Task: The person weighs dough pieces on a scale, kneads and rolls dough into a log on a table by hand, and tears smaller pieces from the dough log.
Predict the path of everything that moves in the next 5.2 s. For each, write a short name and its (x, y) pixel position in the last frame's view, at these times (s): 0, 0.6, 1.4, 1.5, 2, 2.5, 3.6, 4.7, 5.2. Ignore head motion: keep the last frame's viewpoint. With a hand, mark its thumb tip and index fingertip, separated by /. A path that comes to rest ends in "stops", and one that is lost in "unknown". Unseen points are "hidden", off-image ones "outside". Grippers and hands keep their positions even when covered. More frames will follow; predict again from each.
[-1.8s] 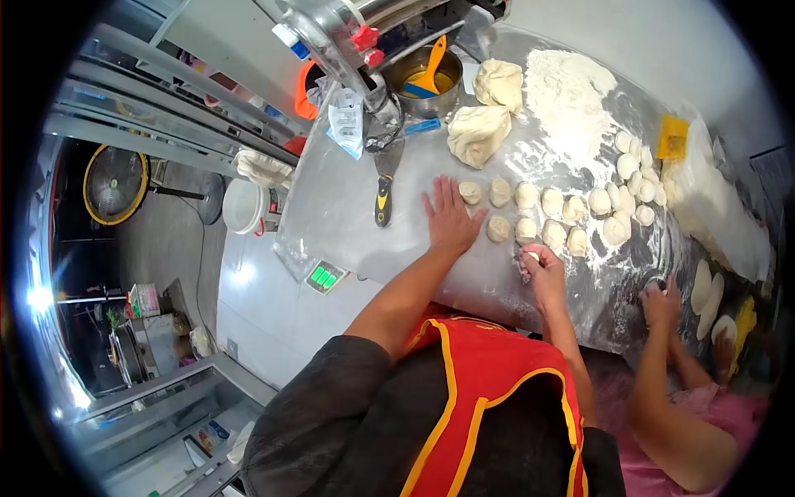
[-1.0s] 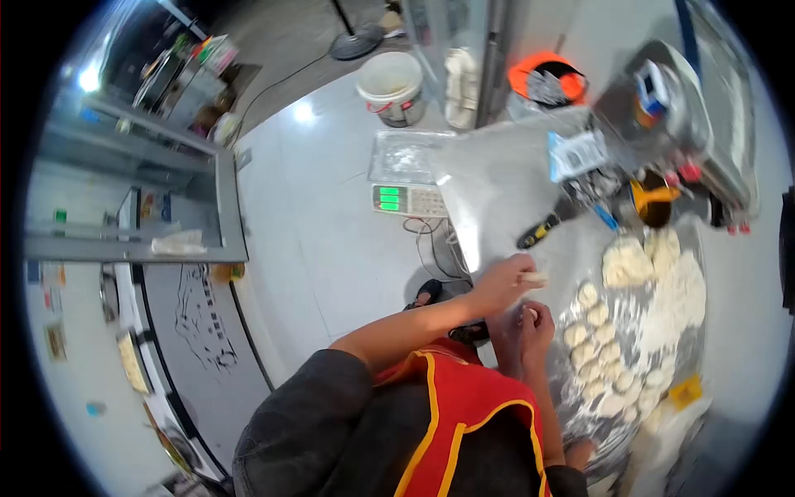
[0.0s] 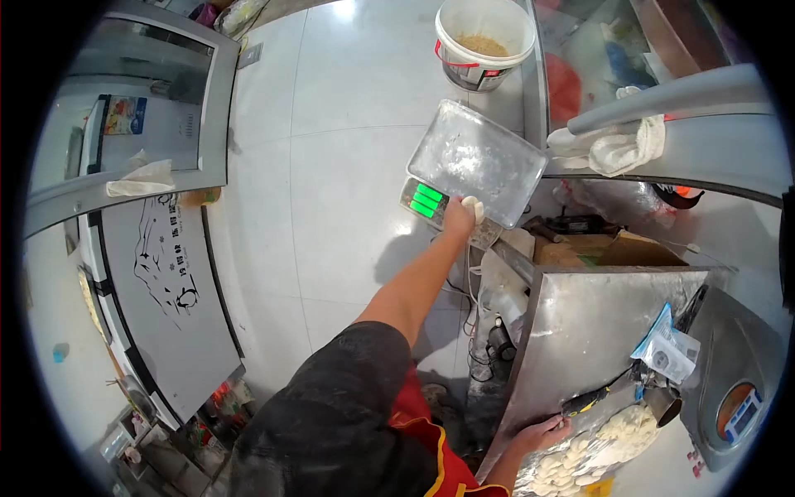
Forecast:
round dough piece: (472, 209) (478, 177) (478, 177) (478, 177) (478, 177) (478, 177) (478, 177) (425, 321) (543, 476)
small dough scrap: hidden hidden hidden hidden (490, 365) (477, 187) hidden hidden hidden
left hand: (470, 205)/(463, 199) (451, 272)/(450, 274) (454, 273)/(450, 273) (457, 292)/(455, 293) (490, 360)/(497, 367) (475, 189)/(472, 190) (477, 272)/(474, 258) (429, 316)/(425, 312) (544, 471)/(554, 463)
right hand: (562, 416)/(566, 417) (561, 415)/(567, 418) (562, 422)/(571, 417) (565, 428)/(570, 421) (495, 379)/(510, 354) (538, 363)/(560, 349) (537, 364)/(553, 351) (541, 370)/(559, 365) (522, 494)/(532, 489)

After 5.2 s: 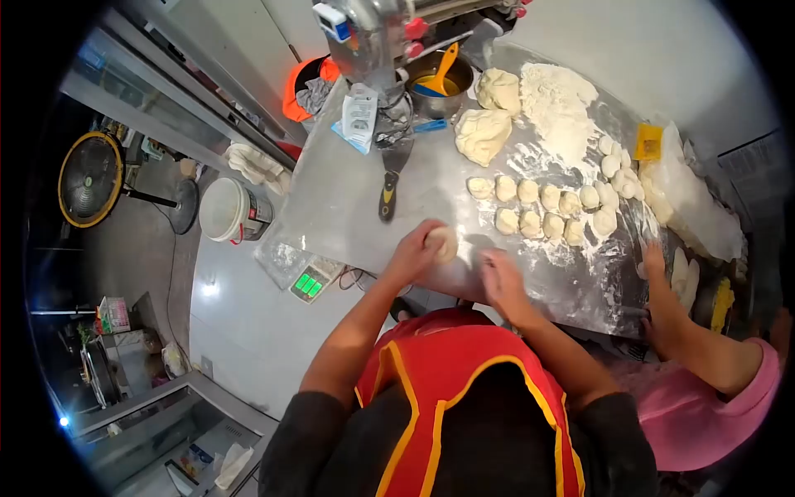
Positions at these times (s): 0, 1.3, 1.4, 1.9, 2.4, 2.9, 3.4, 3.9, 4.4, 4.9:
round dough piece: (441, 244) (459, 232) stops
round dough piece: (479, 188) (292, 281) (295, 270) (296, 253) (296, 254) (296, 254) (296, 254) (296, 252) (311, 264) (343, 287)
left hand: (442, 241)/(443, 228) (286, 279)/(286, 279) (290, 268)/(289, 269) (298, 256)/(297, 256) (358, 307)/(358, 307) (329, 305)/(333, 307) (342, 307)/(344, 310) (300, 260)/(285, 256) (322, 266)/(324, 264) (335, 284)/(350, 273)
right hand: (488, 267)/(484, 254) (378, 263)/(370, 252) (380, 266)/(372, 254) (386, 269)/(382, 255) (383, 268)/(378, 253) (380, 266)/(376, 253) (380, 267)/(375, 252) (388, 266)/(383, 255) (381, 271)/(379, 259) (379, 270)/(376, 258)

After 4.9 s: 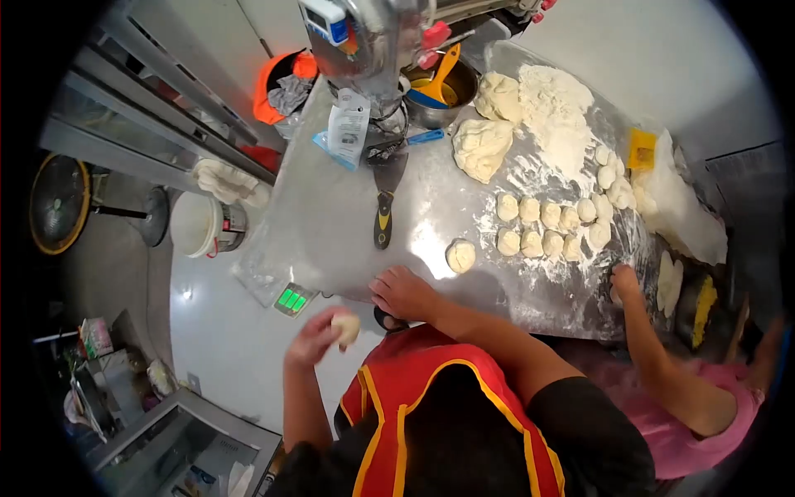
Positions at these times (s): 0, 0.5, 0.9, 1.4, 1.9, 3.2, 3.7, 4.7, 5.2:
round dough piece: (345, 328) (474, 202) stops
left hand: (339, 330)/(351, 312) (484, 206)/(474, 189) (481, 217)/(479, 192) (464, 232)/(449, 206) (466, 272)/(463, 242) (462, 261)/(455, 241) (461, 237)/(460, 225) (472, 210)/(468, 190) (507, 202)/(511, 174)
right hand: (379, 303)/(375, 290) (574, 186)/(577, 177) (567, 161)/(568, 148) (553, 205)/(552, 194) (579, 251)/(585, 238) (580, 219)/(580, 205) (593, 249)/(590, 240) (573, 216)/(579, 196) (558, 196)/(563, 171)

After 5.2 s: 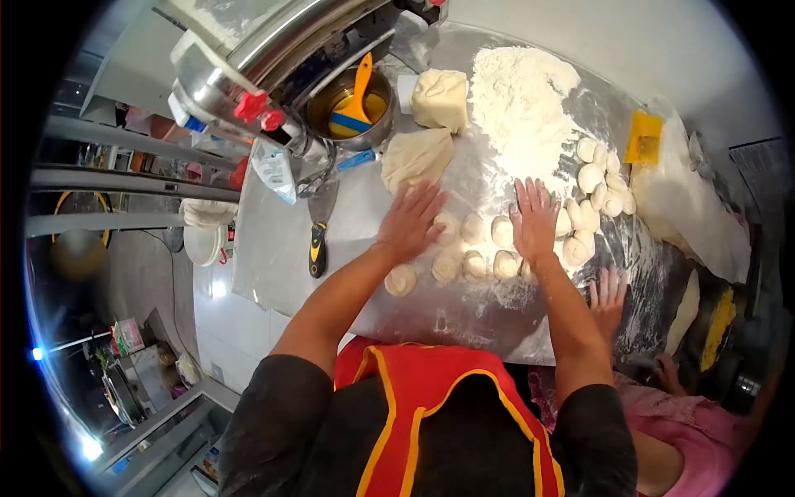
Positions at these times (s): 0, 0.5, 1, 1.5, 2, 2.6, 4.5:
left hand: (440, 225)/(444, 193) (470, 213)/(465, 185) (476, 245)/(471, 212) (481, 243)/(478, 209) (500, 214)/(500, 185) (388, 276)/(383, 255) (427, 223)/(413, 201)
right hand: (515, 210)/(520, 180) (486, 205)/(497, 175) (519, 235)/(537, 207) (517, 237)/(540, 212) (496, 230)/(514, 205) (454, 238)/(469, 206) (463, 231)/(446, 202)

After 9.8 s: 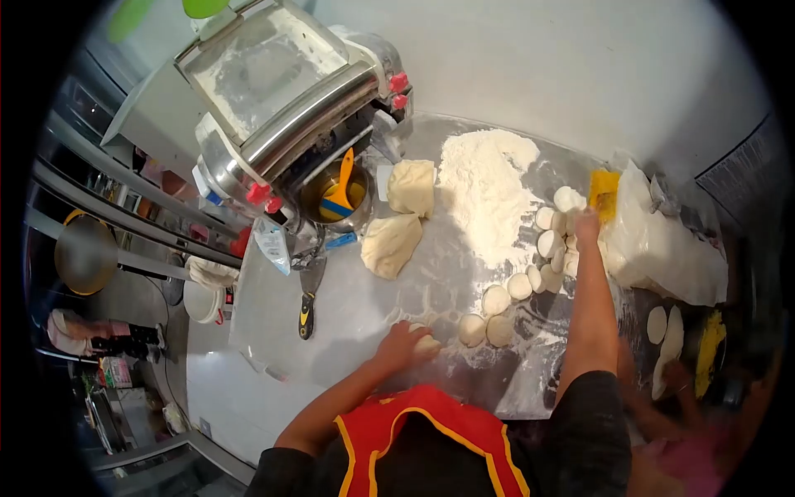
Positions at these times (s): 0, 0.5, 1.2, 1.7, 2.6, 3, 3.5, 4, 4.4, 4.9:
large dough lump: (390, 244) (390, 244) (390, 244) (390, 244) (390, 244) (394, 240) (399, 239) (351, 305) (413, 317) (410, 350)
round dough piece: (472, 329) (472, 329) (472, 329) (476, 331) (484, 318) hidden hidden hidden hidden hidden
round dough piece: (499, 331) (499, 331) (499, 331) (496, 324) (487, 316) hidden hidden hidden hidden hidden
left hand: (433, 358)/(431, 334) (432, 340)/(427, 323) (433, 319)/(431, 316) (473, 335)/(472, 318) (479, 307)/(483, 301) (406, 263)/(383, 234) (395, 244)/(389, 222) (340, 317)/(337, 300) (403, 349)/(401, 325) (396, 336)/(404, 328)
right hand: (569, 217)/(577, 210) (465, 306)/(466, 289) (561, 240)/(568, 237) (495, 333)/(502, 309) (486, 312)/(487, 298) (584, 261)/(573, 259) (398, 354)/(395, 324) (458, 293)/(467, 265) (456, 310)/(468, 286) (401, 317)/(403, 317)

